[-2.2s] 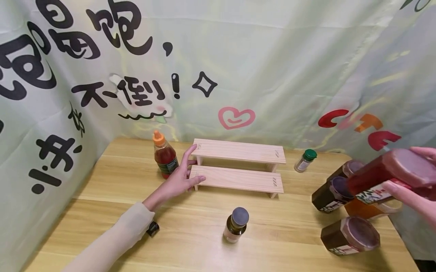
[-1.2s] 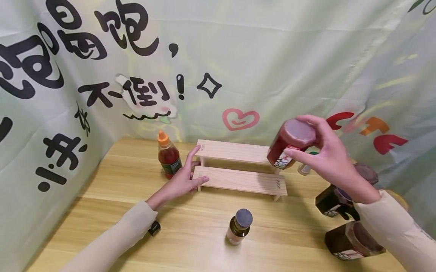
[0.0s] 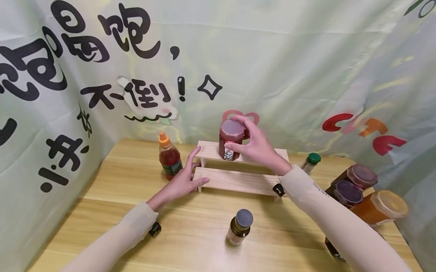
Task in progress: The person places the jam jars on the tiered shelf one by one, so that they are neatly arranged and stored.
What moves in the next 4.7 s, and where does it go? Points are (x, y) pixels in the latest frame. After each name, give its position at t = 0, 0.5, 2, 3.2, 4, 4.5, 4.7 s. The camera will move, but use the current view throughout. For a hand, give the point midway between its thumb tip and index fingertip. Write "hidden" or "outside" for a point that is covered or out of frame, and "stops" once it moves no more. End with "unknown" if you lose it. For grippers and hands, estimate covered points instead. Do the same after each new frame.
dark brown jam jar with magenta label: (332, 248) (332, 248) (332, 248) (332, 248) (354, 239) (352, 237) (352, 231)
right hand: (232, 131) (230, 130) (326, 151) (372, 227) (362, 236) (360, 230) (360, 225)

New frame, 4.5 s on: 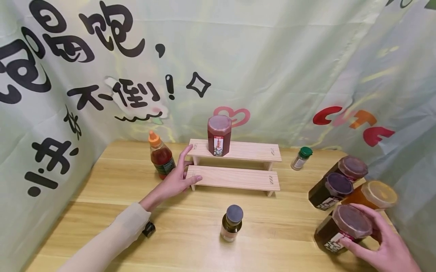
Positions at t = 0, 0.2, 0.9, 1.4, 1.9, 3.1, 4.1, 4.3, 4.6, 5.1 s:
dark brown jam jar with magenta label: (342, 229) (341, 224) (329, 197) (306, 175) (289, 155) (255, 139) stops
right hand: (351, 222) (351, 217) (343, 193) (318, 172) (298, 150) (261, 132) (270, 130) (274, 133) (289, 140) (321, 150)

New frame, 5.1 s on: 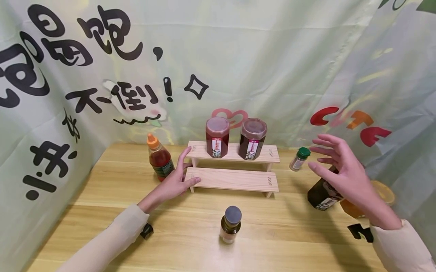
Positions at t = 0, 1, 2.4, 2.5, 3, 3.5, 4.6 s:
orange jam jar: (364, 200) (364, 200) (369, 200) (369, 200) (369, 200) (375, 198) (328, 185)
right hand: (318, 151) (358, 179) (380, 196) (380, 197) (377, 196) (386, 192) (341, 175)

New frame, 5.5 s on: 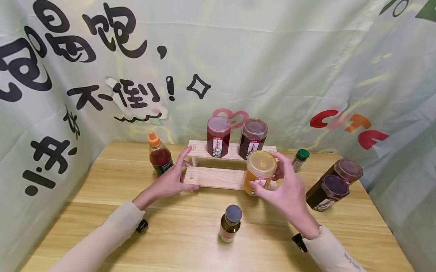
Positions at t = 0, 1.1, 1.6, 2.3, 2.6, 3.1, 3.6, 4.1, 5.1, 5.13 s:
orange jam jar: (260, 173) (218, 168) (209, 166) (203, 165) stops
right hand: (265, 169) (221, 167) (219, 166) (214, 166) (213, 167) (229, 169) (257, 172) (295, 174) (341, 189) (341, 190)

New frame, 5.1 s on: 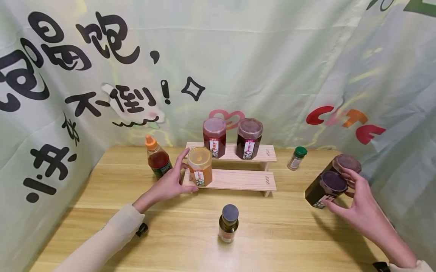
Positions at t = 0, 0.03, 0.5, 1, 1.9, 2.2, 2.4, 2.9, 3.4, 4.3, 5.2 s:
dark purple jam jar: (325, 190) (325, 190) (324, 190) (324, 190) (315, 192) (304, 190) (293, 188) (267, 183) (247, 179) (234, 172) (231, 168)
right hand: (339, 186) (339, 186) (333, 186) (334, 186) (326, 188) (313, 186) (303, 184) (277, 179) (256, 176) (241, 170) (239, 173)

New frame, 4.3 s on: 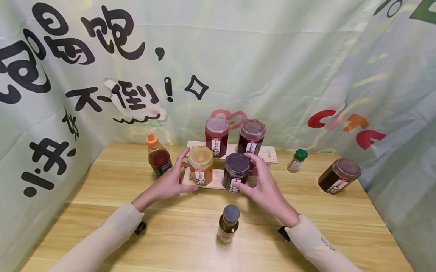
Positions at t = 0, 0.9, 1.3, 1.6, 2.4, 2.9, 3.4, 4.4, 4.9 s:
right hand: (242, 170) (240, 174) (241, 173) (244, 172) (275, 172) (309, 168) (351, 165) (352, 172) (349, 171)

